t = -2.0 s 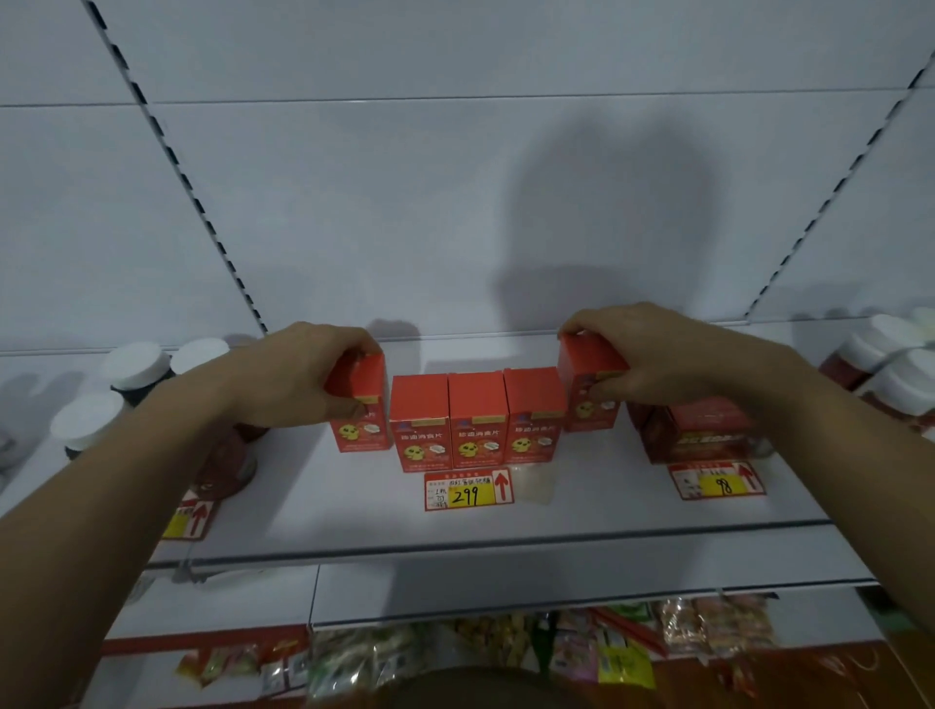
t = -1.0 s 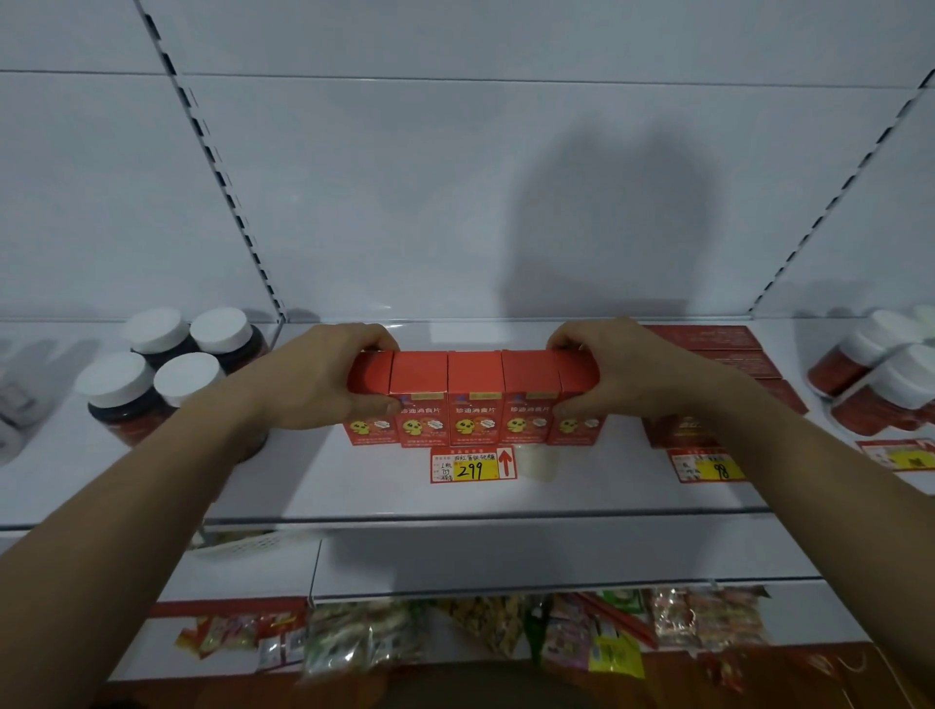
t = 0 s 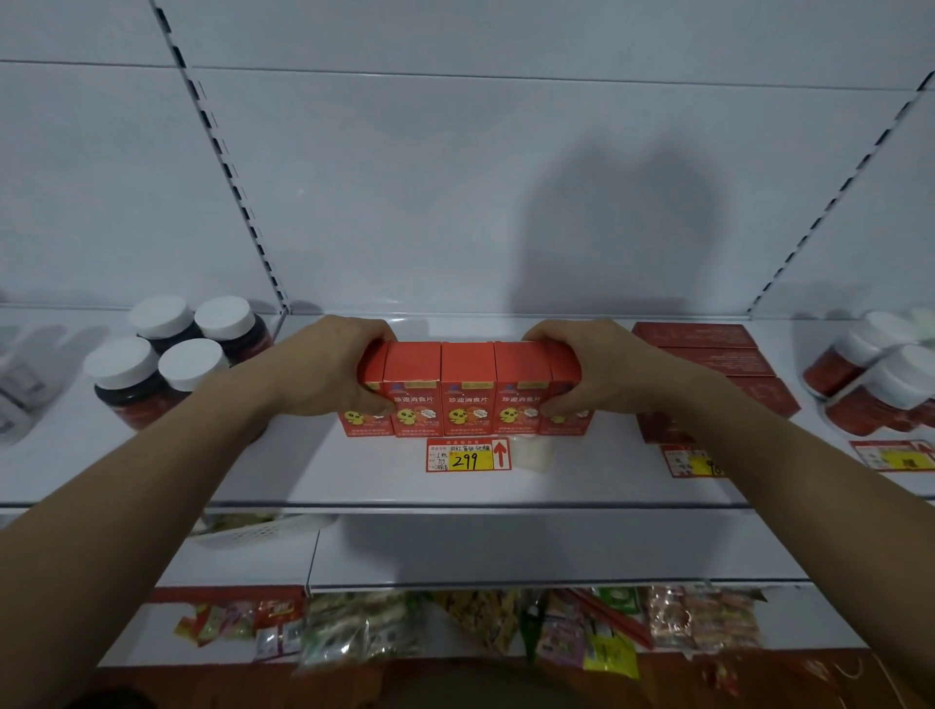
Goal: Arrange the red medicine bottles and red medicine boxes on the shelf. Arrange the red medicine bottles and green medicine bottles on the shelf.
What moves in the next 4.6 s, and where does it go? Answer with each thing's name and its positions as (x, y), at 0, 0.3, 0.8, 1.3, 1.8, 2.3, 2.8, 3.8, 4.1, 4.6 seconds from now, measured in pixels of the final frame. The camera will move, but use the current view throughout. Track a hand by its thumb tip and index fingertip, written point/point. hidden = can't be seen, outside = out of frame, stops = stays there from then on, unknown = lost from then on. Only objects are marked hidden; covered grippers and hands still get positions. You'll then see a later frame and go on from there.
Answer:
group of dark red medicine boxes: (713, 373) (713, 373) (713, 373) (713, 373) (713, 373) (712, 381) (702, 378) (693, 373) (677, 375) (677, 375)
left hand: (395, 408)/(395, 354) (394, 409)/(394, 355) (367, 313)/(365, 283) (482, 391)/(476, 335) (735, 372)/(705, 311) (668, 357)/(704, 358) (700, 402)/(647, 340) (702, 402)/(668, 319) (772, 329)/(752, 261) outside/(870, 305)
right hand: (541, 410)/(522, 349) (541, 412)/(522, 345) (618, 356)/(608, 307) (759, 401)/(724, 347) (822, 391)/(806, 341) (754, 355)/(726, 342) (759, 390)/(776, 315) (766, 401)/(777, 308) outside/(913, 275) outside

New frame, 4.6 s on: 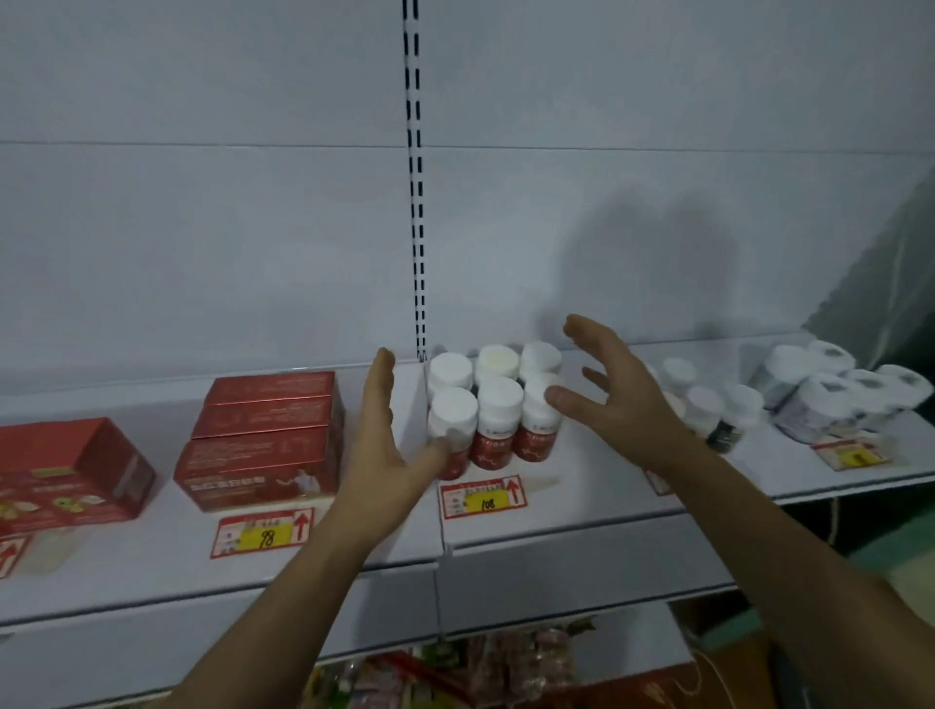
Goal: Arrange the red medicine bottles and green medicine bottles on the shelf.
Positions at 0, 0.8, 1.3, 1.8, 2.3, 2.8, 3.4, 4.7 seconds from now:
group of six red medicine bottles: (495, 406) (496, 399) (479, 403) (483, 404) (469, 408) stops
green medicine bottle: (735, 417) (735, 417) (735, 417) (735, 417) (735, 417) (735, 417) (735, 417) (709, 385)
left hand: (457, 433)/(389, 352) (503, 448)/(461, 364) (491, 448)/(439, 366) (489, 452)/(444, 370) (441, 363)/(413, 310) (540, 356)/(520, 304) (721, 393)/(676, 322) (667, 451)/(661, 372)
right hand: (546, 392)/(565, 326) (514, 451)/(528, 367) (500, 453)/(515, 366) (506, 458)/(519, 370) (552, 388)/(556, 323) (671, 377)/(656, 325) (753, 417)/(737, 359) (711, 404)/(697, 351)

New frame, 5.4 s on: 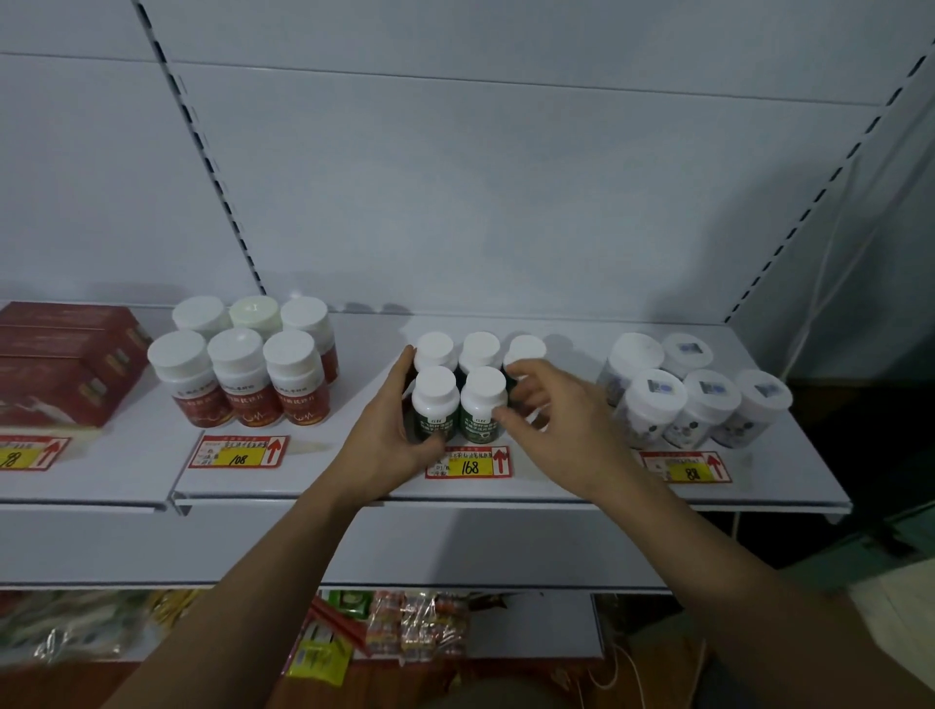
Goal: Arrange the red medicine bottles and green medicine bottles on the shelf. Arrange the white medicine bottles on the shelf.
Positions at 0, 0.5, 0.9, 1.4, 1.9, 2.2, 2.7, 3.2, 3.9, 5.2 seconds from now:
white medicine bottle: (751, 406) (751, 406) (751, 406) (751, 406) (765, 403) (770, 381) (742, 359) (768, 373) (765, 390) (742, 408)
left hand: (445, 440)/(439, 346) (450, 433)/(443, 353) (462, 336)/(443, 272) (629, 365)/(609, 283) (709, 351)/(671, 299) (713, 350)/(681, 311) (699, 388)/(625, 315) (678, 388)/(631, 328) (682, 387)/(634, 323) (665, 398)/(653, 373)
right hand: (497, 409)/(504, 372) (489, 428)/(499, 390) (629, 364)/(635, 313) (736, 379)/(738, 327) (740, 425)/(737, 356) (747, 403)/(745, 344) (735, 379)/(715, 327) (766, 357)/(745, 330) (804, 400)/(763, 375) (763, 425)/(729, 357)

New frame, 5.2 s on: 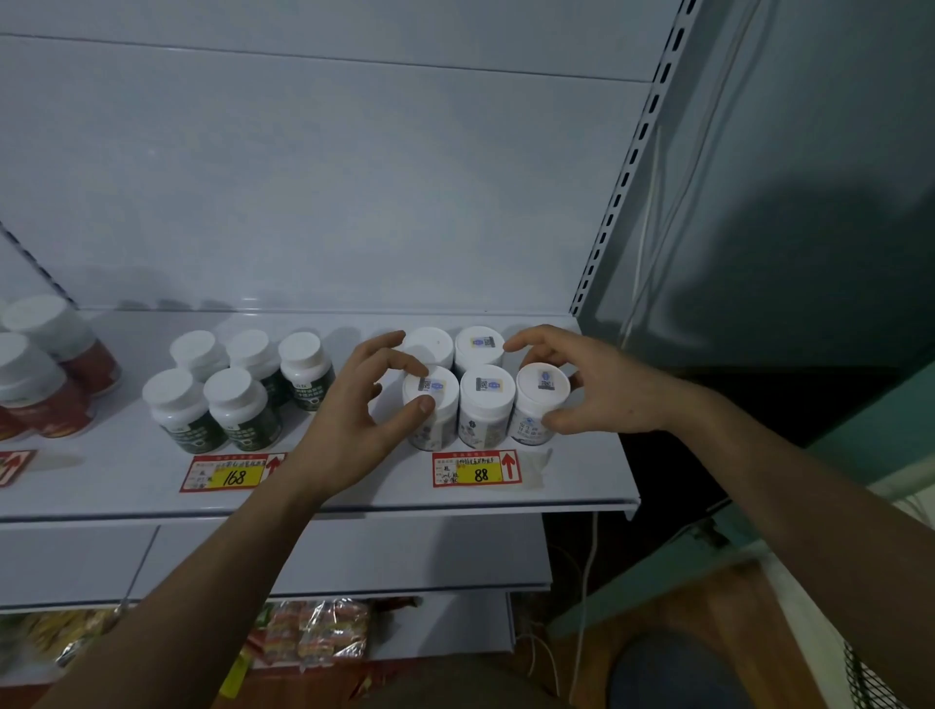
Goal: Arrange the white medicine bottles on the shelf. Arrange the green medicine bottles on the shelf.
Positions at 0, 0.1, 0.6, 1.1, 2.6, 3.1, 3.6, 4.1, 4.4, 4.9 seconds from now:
green medicine bottle: (243, 408) (243, 408) (243, 408) (243, 408) (243, 408) (243, 408) (243, 408) (224, 405) (231, 404) (196, 405)
white medicine bottle with plain lid: (428, 348) (428, 348) (429, 349) (456, 350) stops
white medicine bottle: (479, 346) (479, 346) (476, 349) (506, 351) (507, 351) (500, 351) (492, 351) stops
left hand: (429, 398)/(424, 370) (423, 379)/(413, 342) (414, 329)/(422, 323) (444, 335)/(451, 330) (472, 434)/(421, 350) (232, 328)/(235, 285) (147, 381)/(143, 332) (184, 429)/(152, 401) (197, 427)/(169, 403) (166, 393)/(137, 356)
right hand: (541, 422)/(508, 351) (532, 392)/(515, 335) (485, 329)/(471, 320) (505, 338)/(491, 329) (498, 441)/(528, 352) (437, 348)/(428, 290) (283, 359)/(279, 320) (223, 431)/(251, 379) (249, 430)/(271, 376) (267, 403)/(299, 346)

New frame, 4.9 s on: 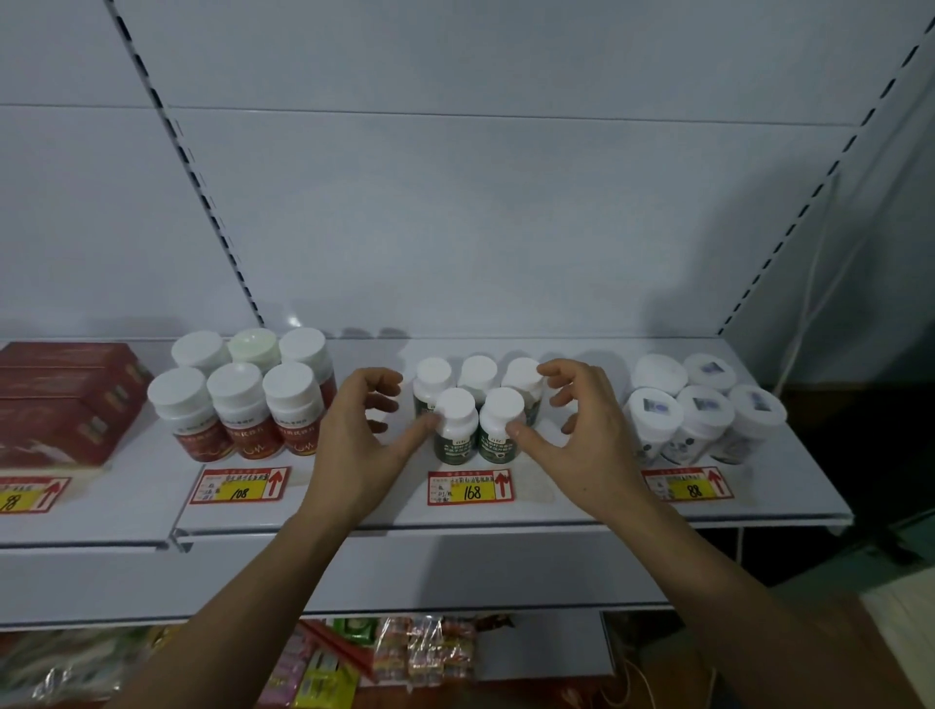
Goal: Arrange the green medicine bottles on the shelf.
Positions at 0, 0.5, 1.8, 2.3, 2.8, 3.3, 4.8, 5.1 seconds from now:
green medicine bottle: (454, 425) (454, 425) (437, 426) stops
green medicine bottle: (500, 424) (500, 424) (500, 424) (480, 427) stops
green medicine bottle: (523, 384) (530, 390) (526, 429) (520, 437) (520, 437) (525, 421) stops
green medicine bottle: (432, 380) (432, 380) (432, 380) (432, 380) (432, 380) (432, 380) (432, 380) (455, 380)
green medicine bottle: (478, 376) (478, 376) (478, 376) (478, 376) (478, 376) (478, 376) (478, 376) (501, 378)
left hand: (432, 415)/(400, 382) (431, 392)/(427, 362) (432, 431)/(426, 402) (426, 428)/(425, 401) (428, 430)/(421, 398) (427, 429)/(420, 398) (452, 349)/(457, 332) (474, 472)/(447, 366)
right hand: (514, 423)/(541, 371) (538, 391)/(515, 359) (510, 410)/(508, 371) (474, 423)/(485, 397) (520, 414)/(519, 380) (518, 412)/(520, 380) (502, 366)/(490, 329) (489, 459)/(511, 361)

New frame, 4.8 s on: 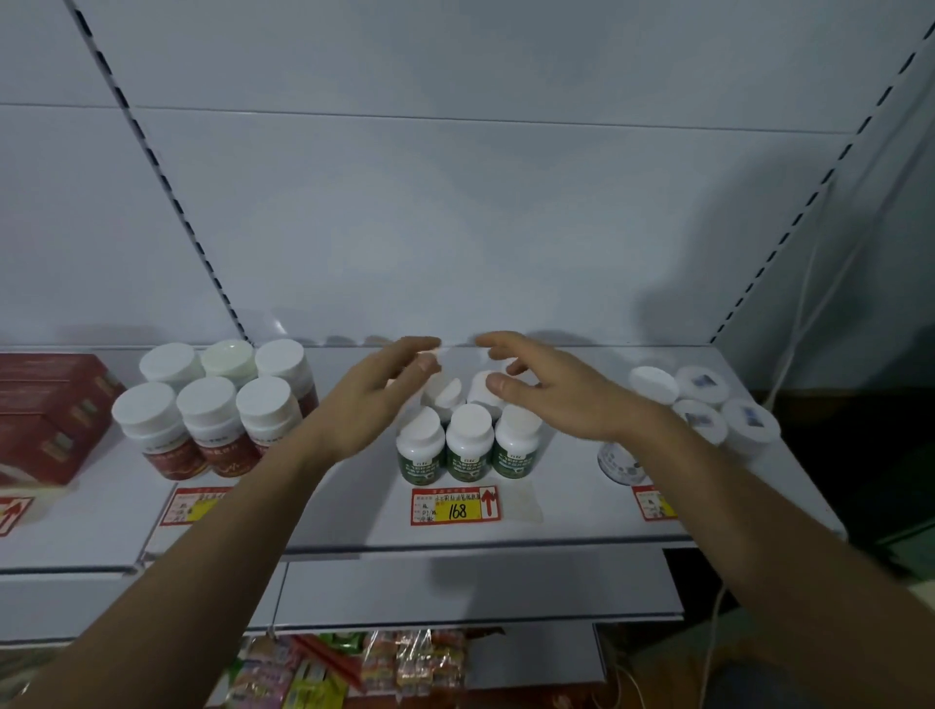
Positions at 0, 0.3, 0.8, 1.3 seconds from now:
left hand: (436, 363)/(442, 345) (459, 492)/(432, 380) (471, 473)/(440, 379) (462, 476)/(431, 388)
right hand: (488, 381)/(476, 341) (475, 477)/(499, 374) (469, 470)/(498, 375) (486, 475)/(507, 395)

